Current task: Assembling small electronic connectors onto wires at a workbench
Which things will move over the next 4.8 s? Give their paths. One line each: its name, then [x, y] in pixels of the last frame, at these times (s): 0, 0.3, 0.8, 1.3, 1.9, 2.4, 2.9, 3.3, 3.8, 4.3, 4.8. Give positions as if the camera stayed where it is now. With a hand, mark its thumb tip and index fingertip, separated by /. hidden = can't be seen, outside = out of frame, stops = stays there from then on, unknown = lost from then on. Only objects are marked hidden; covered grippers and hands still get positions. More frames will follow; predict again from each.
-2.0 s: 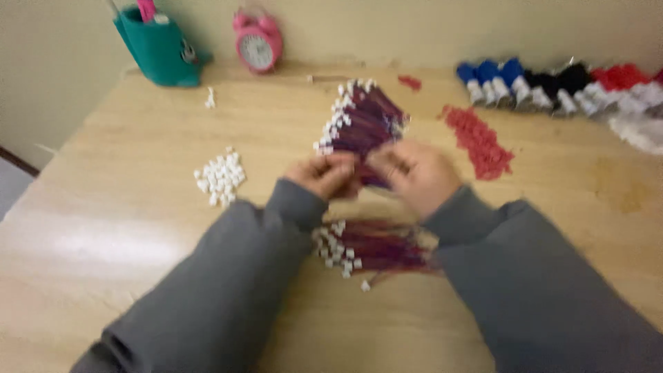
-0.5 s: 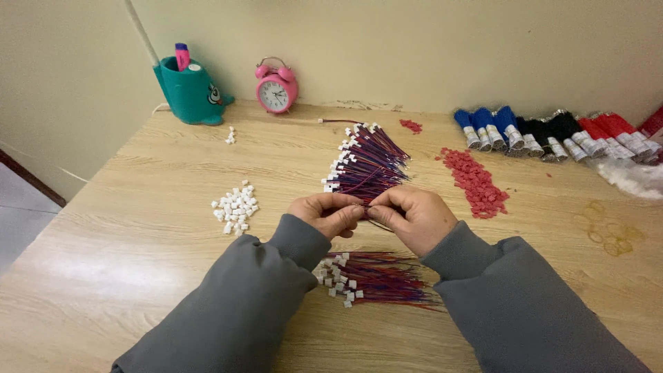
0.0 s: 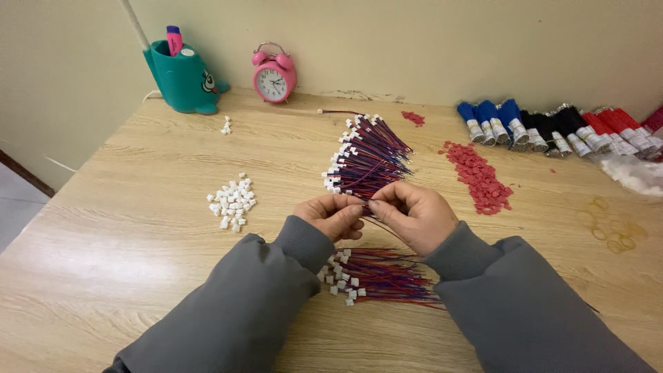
red and blue wire with white connector: hidden hidden hidden hidden hidden hidden [340, 254] [360, 257] [361, 207] [360, 212] [365, 214]
single black wire: hidden hidden hidden hidden [419, 158] [406, 177] [376, 212] [358, 234] [369, 204] [367, 209] [367, 212]
left hand: [358, 208]/[361, 204] [350, 208]/[358, 199] [354, 209]/[357, 192] [356, 209]/[358, 194] [345, 207]/[343, 173] [321, 235]/[328, 228] [325, 251]/[329, 247] [328, 259]/[333, 251] [348, 211]/[352, 197] [351, 214]/[355, 205] [356, 215]/[359, 206]
right hand: [373, 206]/[372, 205] [377, 205]/[376, 205] [377, 206]/[376, 209] [375, 207]/[375, 211] [422, 161]/[426, 159] [412, 180]/[408, 180] [360, 264]/[360, 264] [362, 232]/[358, 236] [373, 208]/[371, 205] [374, 212]/[372, 209] [370, 214]/[372, 215]

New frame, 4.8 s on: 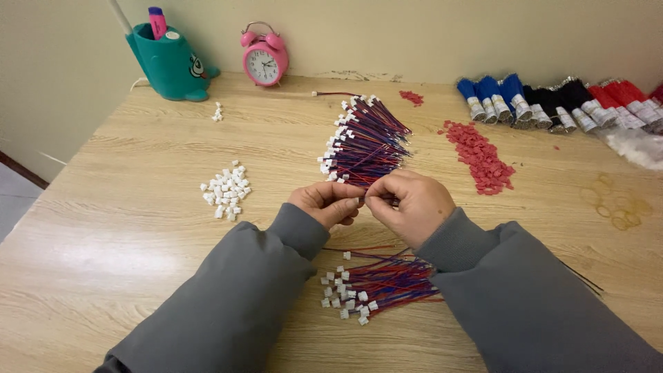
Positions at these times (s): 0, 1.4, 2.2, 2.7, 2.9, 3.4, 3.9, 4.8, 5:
bundle of black wires: [580, 278] [545, 256] [580, 253] [570, 267] [568, 266] [560, 253] [559, 272] [547, 238] [498, 226]
single black wire: hidden hidden [544, 333] [544, 333] [544, 333] [550, 319] [522, 285] hidden hidden
right hand: [369, 199]/[371, 200] [540, 261]/[550, 258] [552, 263]/[564, 253] [537, 296]/[549, 254] [534, 300]/[550, 251] [538, 263]/[556, 258] [537, 281]/[547, 279] [517, 216]/[504, 215] [470, 227]/[462, 224]

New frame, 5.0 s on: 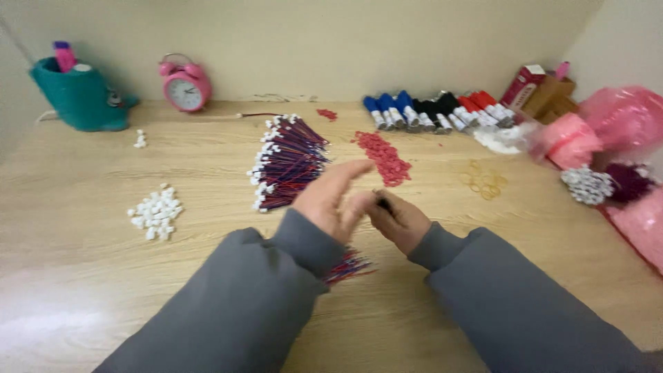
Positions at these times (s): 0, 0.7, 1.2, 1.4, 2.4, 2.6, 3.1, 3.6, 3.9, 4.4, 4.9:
bundle of black wires: [383, 203] [302, 188] [305, 185] [306, 178] [309, 183] [307, 188] [308, 187] [305, 192] [314, 177] [323, 171] [316, 184]
red and blue wire with white connector: [286, 249] [286, 249] [289, 216] [283, 186] [285, 191] [286, 192] [285, 193] [285, 197] [293, 192] hidden hidden
red and blue wire with white connector: [312, 244] [312, 244] [312, 244] [312, 244] [312, 244] [312, 244] [312, 244] [312, 244] [312, 244] [312, 244] [314, 216]
left hand: [371, 195]/[373, 164] [259, 250]/[258, 231] [259, 217]/[262, 211] [276, 196]/[281, 186] [278, 199]/[280, 183] [278, 198]/[277, 177] [280, 198]/[278, 178] [286, 200]/[284, 182] [278, 196]/[276, 177] [288, 232]/[292, 214] [289, 213]/[289, 203]
right hand: [371, 210]/[366, 209] [297, 199]/[296, 197] [287, 190]/[289, 192] [287, 184]/[289, 187] [291, 185]/[292, 183] [294, 190]/[294, 188] [297, 191]/[297, 190] [293, 195]/[296, 194] [301, 179]/[306, 181] [311, 173]/[312, 174] [297, 190]/[298, 189]

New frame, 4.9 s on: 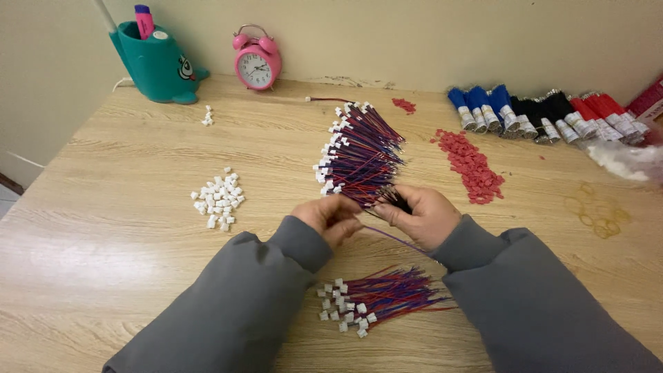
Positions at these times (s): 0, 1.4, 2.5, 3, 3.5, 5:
bundle of black wires: [398, 201] [397, 201] [387, 208] [380, 209] [380, 211] [386, 237]
red and blue wire with white connector: [387, 234] [368, 214] [371, 213] [363, 215] [364, 216] hidden
left hand: [357, 225]/[357, 212] [346, 204]/[347, 203] [352, 207]/[359, 205] [350, 204]/[357, 205] [354, 207]/[359, 208] [360, 244]/[363, 232]
right hand: [374, 204]/[375, 203] [378, 211]/[378, 204] [376, 211]/[377, 209] [371, 213]/[370, 210] [370, 216]/[370, 208] [374, 252]/[376, 244]

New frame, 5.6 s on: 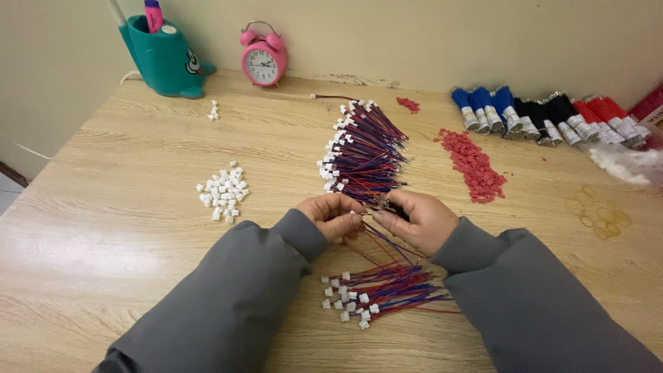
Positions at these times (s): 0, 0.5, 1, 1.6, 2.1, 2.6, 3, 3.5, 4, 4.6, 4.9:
bundle of black wires: [393, 207] [400, 204] [397, 205] [390, 212] [393, 204] [426, 174] [410, 189] [406, 199] [403, 200] [401, 203] [393, 205]
red and blue wire with white connector: [381, 236] [386, 230] [388, 232] [385, 242] [369, 209] [360, 208] hidden hidden hidden hidden hidden
red and blue wire with white connector: [365, 256] [365, 256] [365, 256] [365, 256] [365, 256] [365, 256] [367, 257] [368, 246] [370, 234] [371, 207] [371, 211]
left hand: [362, 218]/[363, 209] [361, 210]/[366, 208] [354, 206]/[360, 205] [355, 206]/[358, 211] [358, 203]/[359, 206] [350, 211]/[337, 186] [343, 251]/[345, 241] [350, 208]/[355, 200] [348, 198]/[353, 197] [353, 210]/[355, 201] [356, 213]/[358, 202]
right hand: [374, 211]/[379, 215] [377, 211]/[376, 208] [376, 211]/[378, 208] [376, 213]/[387, 218] [374, 207]/[379, 209] [408, 173]/[415, 191] [391, 196]/[394, 191] [376, 202]/[378, 198] [376, 205]/[379, 200] [379, 209]/[379, 206] [384, 209]/[384, 204]

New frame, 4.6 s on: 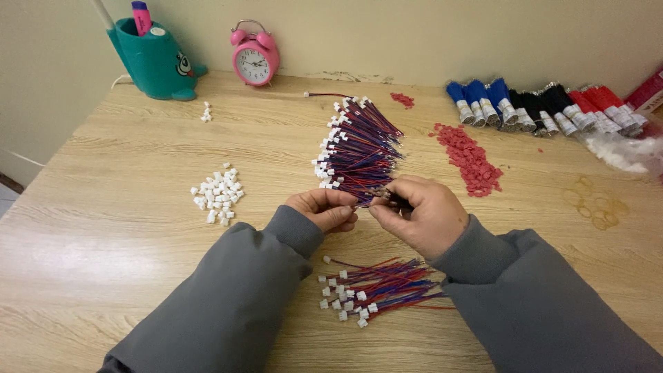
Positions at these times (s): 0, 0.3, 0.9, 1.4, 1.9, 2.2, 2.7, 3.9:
bundle of black wires: [397, 201] [388, 203] [387, 205] [385, 206] [381, 209] [381, 209] [428, 166] [389, 204]
red and blue wire with white connector: [353, 266] [353, 266] [353, 266] [353, 266] [353, 266] [353, 266] [353, 266] [363, 214]
left hand: [349, 209]/[351, 200] [352, 212]/[354, 201] [354, 216]/[355, 197] [353, 216]/[354, 194] [355, 215]/[355, 201] [355, 216]/[356, 207] [335, 215]/[343, 197] [347, 212]/[350, 204]
right hand: [375, 208]/[374, 204] [379, 208]/[379, 203] [378, 211]/[380, 206] [377, 211]/[379, 207] [375, 212]/[376, 210] [372, 215]/[372, 210] [412, 172]/[417, 178] [371, 212]/[373, 209]

